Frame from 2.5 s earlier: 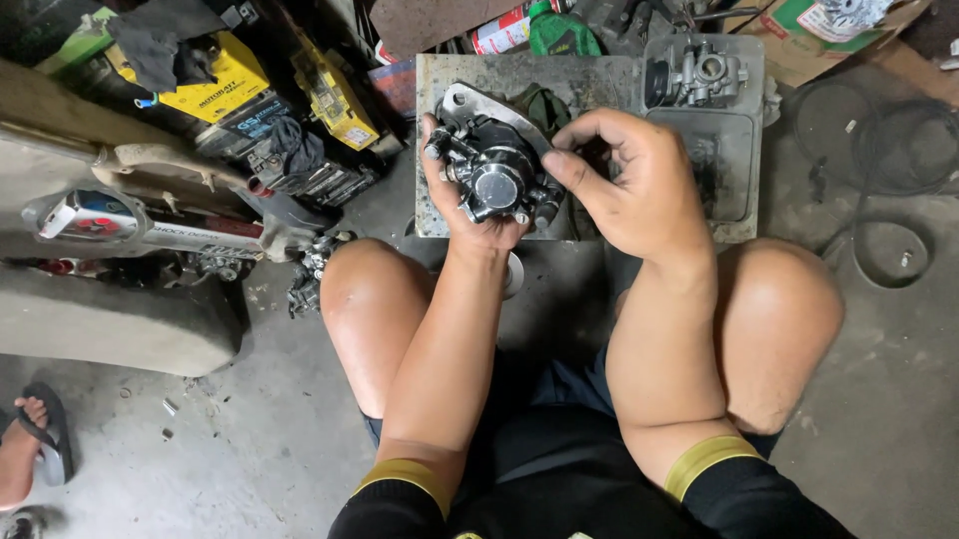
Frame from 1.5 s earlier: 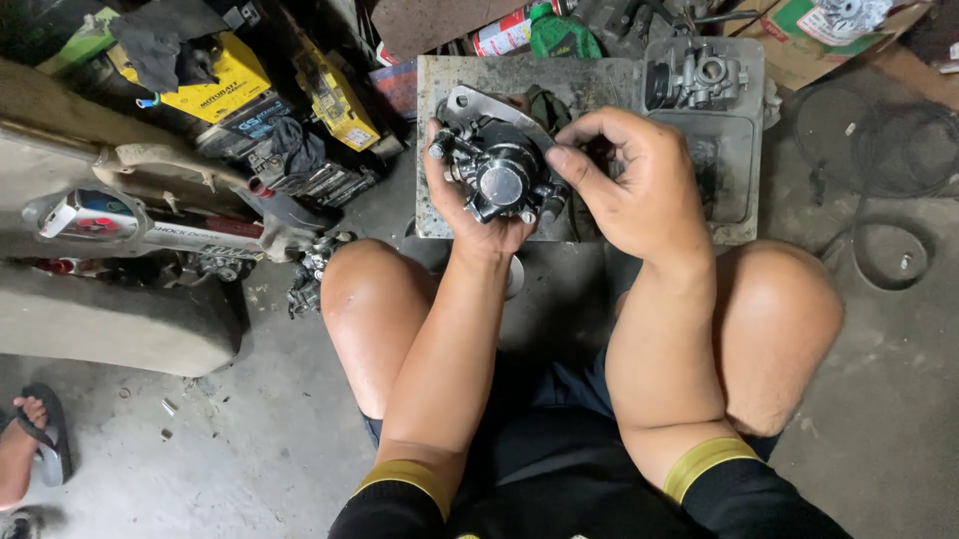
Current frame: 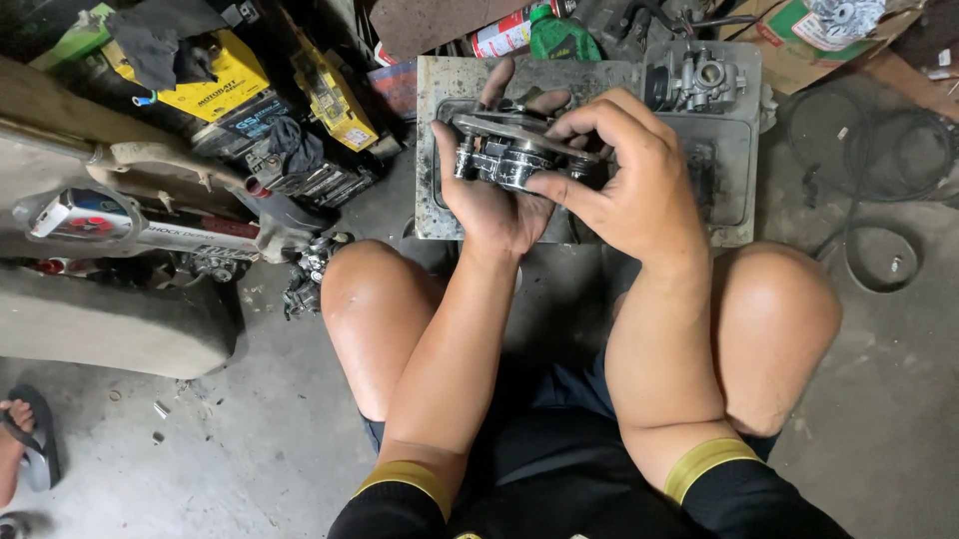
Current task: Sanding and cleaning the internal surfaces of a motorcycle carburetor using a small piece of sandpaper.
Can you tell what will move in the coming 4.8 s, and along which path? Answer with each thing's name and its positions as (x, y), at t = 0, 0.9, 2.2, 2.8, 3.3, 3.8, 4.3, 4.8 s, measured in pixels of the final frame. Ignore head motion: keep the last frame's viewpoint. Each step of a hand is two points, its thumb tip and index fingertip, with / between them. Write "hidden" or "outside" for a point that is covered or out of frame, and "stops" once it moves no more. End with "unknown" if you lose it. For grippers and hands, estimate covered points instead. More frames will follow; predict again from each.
black brake caliper with metal bracket: (514, 147) (502, 167) (493, 174) (493, 174) (492, 166) (495, 156) (496, 168) (496, 184)
left hand: (431, 121)/(504, 61) (416, 128)/(503, 106) (414, 128)/(492, 118) (416, 129)/(491, 118) (419, 129)/(487, 108) (435, 124)/(494, 94) (431, 126)/(495, 105) (416, 125)/(509, 134)
right hand: (533, 188)/(560, 140) (536, 201)/(556, 128) (572, 176)/(574, 146) (578, 166)/(576, 148) (564, 172)/(561, 142) (579, 165)/(567, 137) (584, 161)/(574, 147) (556, 171)/(567, 145)

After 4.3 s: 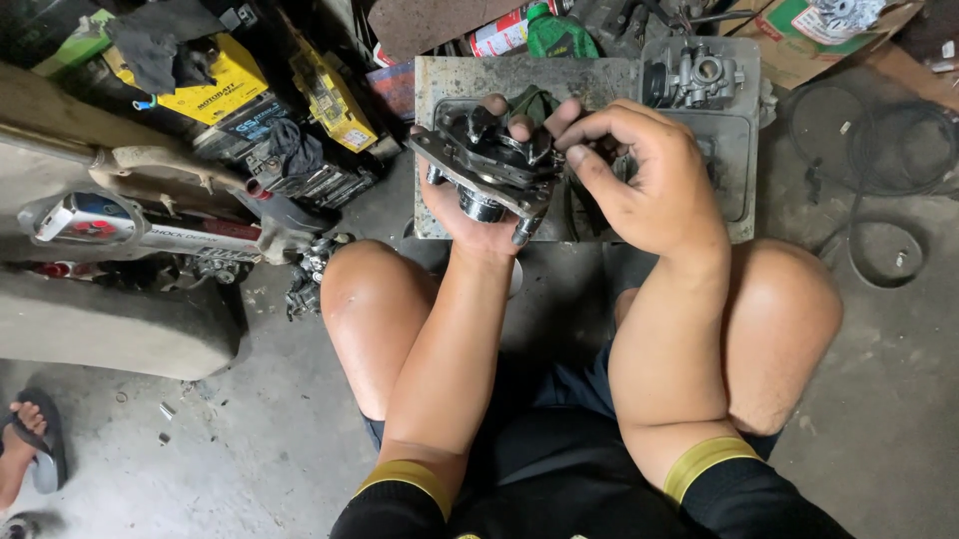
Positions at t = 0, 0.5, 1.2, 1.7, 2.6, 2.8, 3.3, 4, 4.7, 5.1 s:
black brake caliper with metal bracket: (491, 168) (492, 184) (518, 136) (522, 139) (520, 140) (522, 141) (528, 143) (538, 147) (551, 148) (554, 148)
left hand: (426, 127)/(490, 105) (411, 126)/(504, 134) (442, 105)/(497, 100) (495, 108)/(519, 113) (502, 131)/(512, 91) (505, 132)/(515, 91) (510, 132)/(523, 110) (490, 118)/(525, 109) (538, 120)/(547, 111) (546, 120)/(552, 114)
right hand: (580, 159)/(570, 145) (552, 169)/(563, 144) (565, 144)/(570, 112) (573, 147)/(580, 141) (551, 165)/(558, 127) (553, 161)/(560, 118) (564, 153)/(563, 101) (561, 151)/(563, 103) (578, 150)/(580, 118) (581, 152)/(585, 113)

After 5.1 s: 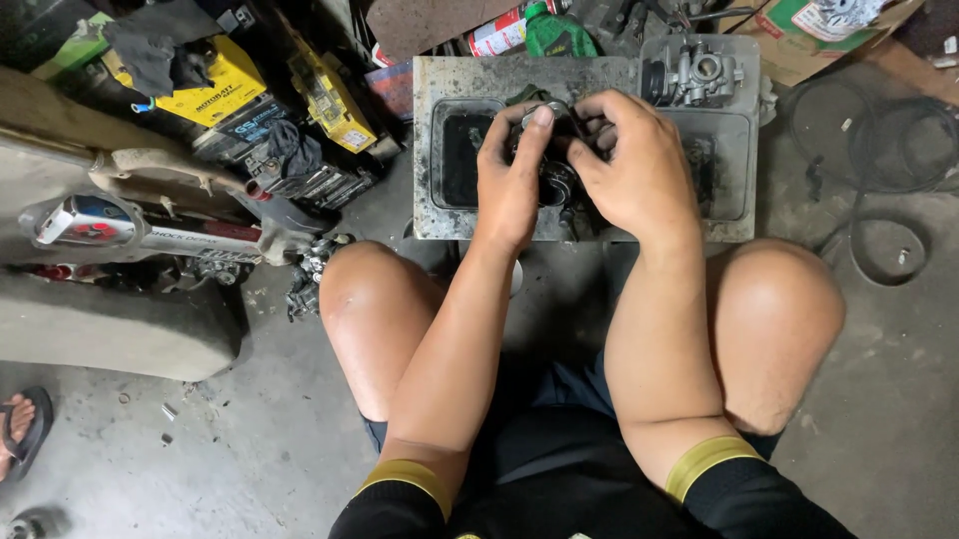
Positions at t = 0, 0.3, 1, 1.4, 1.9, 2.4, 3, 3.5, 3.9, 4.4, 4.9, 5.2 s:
black brake caliper with metal bracket: (551, 148) (550, 148) (551, 147) (540, 146) (527, 159) (523, 158) (521, 134) (525, 132) (524, 130) (518, 133) stops
left hand: (543, 120)/(549, 114) (539, 120)/(547, 116) (537, 119)/(547, 114) (497, 115)/(525, 111) (452, 126)/(510, 93) (448, 124)/(506, 92) (492, 122)/(514, 95) (506, 124)/(515, 101) (512, 126)/(513, 97) (506, 123)/(506, 90) (504, 121)/(508, 92) (495, 120)/(514, 104)
right hand: (579, 151)/(582, 113) (577, 150)/(580, 119) (576, 149)/(581, 112) (570, 135)/(579, 117) (569, 151)/(571, 140) (564, 148)/(569, 133) (535, 215)/(553, 107) (536, 188)/(562, 108) (534, 179)/(562, 106) (534, 184)/(549, 107) (529, 181)/(548, 106) (527, 193)/(546, 99)

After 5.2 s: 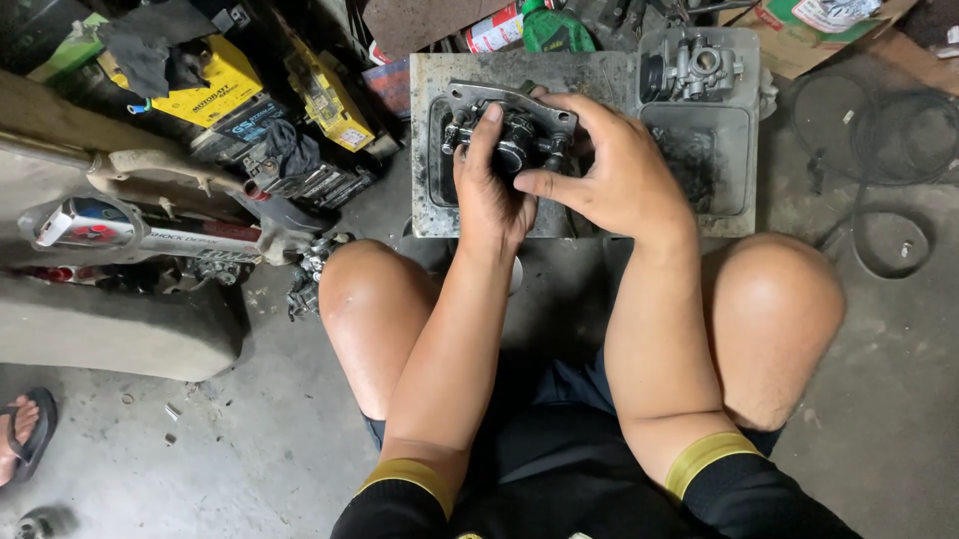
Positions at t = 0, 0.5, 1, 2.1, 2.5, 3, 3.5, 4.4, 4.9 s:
black brake caliper with metal bracket: (511, 132) (514, 128) (514, 154) (513, 157) (513, 156) (522, 142) (552, 103) (609, 104) (635, 119)
left hand: (490, 117)/(509, 101) (486, 115)/(497, 107) (471, 114)/(507, 85) (457, 122)/(505, 91) (460, 119)/(507, 92) (474, 114)/(514, 95) (460, 120)/(519, 67) (504, 108)/(563, 69) (586, 90)/(610, 60)
right hand: (523, 190)/(542, 96) (520, 183)/(538, 95) (543, 150)/(544, 119) (541, 149)/(553, 140) (545, 147)/(557, 137) (530, 156)/(548, 117) (544, 132)/(589, 85) (579, 131)/(634, 87) (675, 90)/(625, 88)

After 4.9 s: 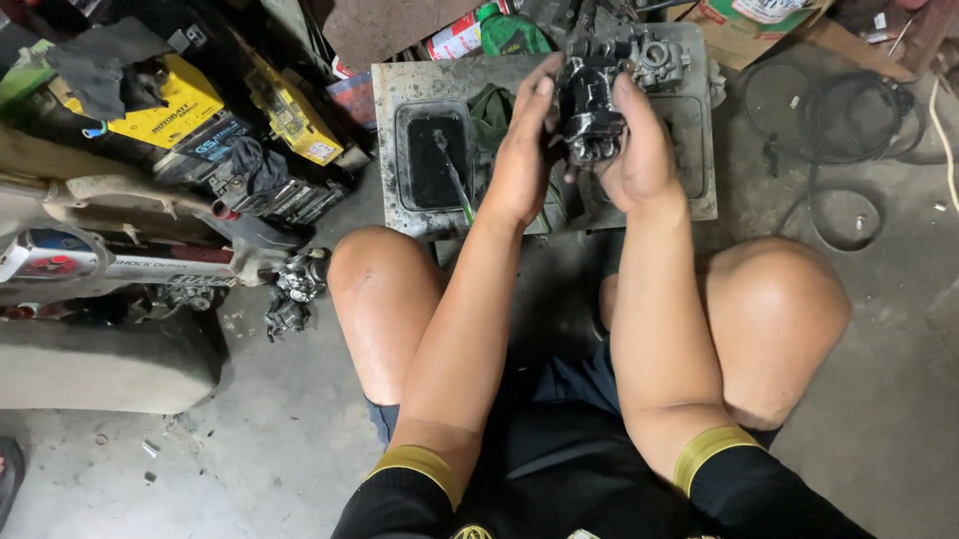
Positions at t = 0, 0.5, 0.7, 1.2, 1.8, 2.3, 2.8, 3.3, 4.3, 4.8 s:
black brake caliper with metal bracket: (590, 111) (580, 119) (560, 120) (523, 109) (485, 118) (495, 125) (504, 127) (508, 128) (590, 160) (577, 294)
silver carburetor with black cap: (653, 61) (653, 61) (653, 61) (653, 61) (653, 61) (653, 61) (655, 61) (657, 66) outside (708, 41)
left hand: (541, 85)/(562, 56) (558, 100)/(535, 50) (552, 98)/(527, 58) (484, 92)/(521, 83) (439, 106)/(489, 89) (437, 111)/(480, 96) (443, 111)/(488, 97) (447, 111)/(490, 99) (564, 116)/(578, 117) (620, 287)/(584, 279)
right hand: (626, 81)/(579, 81) (632, 75)/(574, 86) (599, 83)/(562, 83) (521, 145)/(529, 74) (505, 157)/(484, 70) (526, 143)/(517, 48) (651, 58)/(697, 40) (658, 61)/(687, 43) outside (734, 42)/(695, 32)

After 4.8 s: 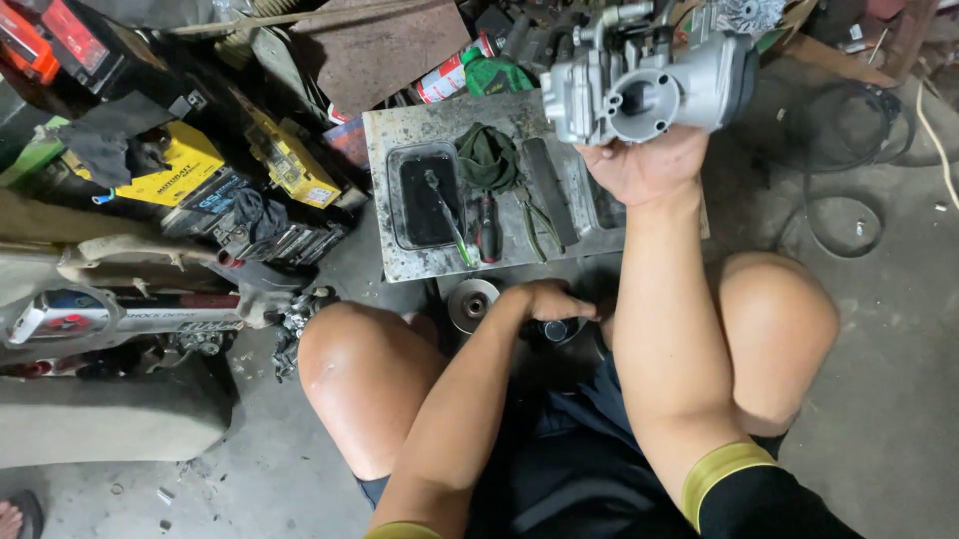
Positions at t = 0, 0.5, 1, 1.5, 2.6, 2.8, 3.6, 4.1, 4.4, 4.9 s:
black brake caliper with metal bracket: (556, 325) (528, 318) (518, 312) (536, 307) (519, 273) (518, 345) stops
silver carburetor with black cap: (647, 87) (579, 139) (581, 152) (576, 160) (523, 132) (501, 147) (451, 181) (455, 189) (445, 193) (466, 189)
left hand: (598, 315)/(567, 307) (544, 329)/(522, 308) (542, 294)/(520, 292) (526, 309)/(523, 299) (557, 296)/(537, 288) (556, 273)/(554, 287) (374, 149)/(413, 115) (416, 156)/(420, 116) (420, 173)/(426, 170) (433, 174)/(436, 151)
right hand: (674, 84)/(635, 79) (599, 138)/(564, 156) (585, 138)/(552, 155) (589, 146)/(558, 160) (527, 117)/(506, 129) (514, 117)/(494, 127) (527, 73)/(490, 75) (489, 211)/(469, 121) (476, 197)/(461, 123) (483, 203)/(472, 132)

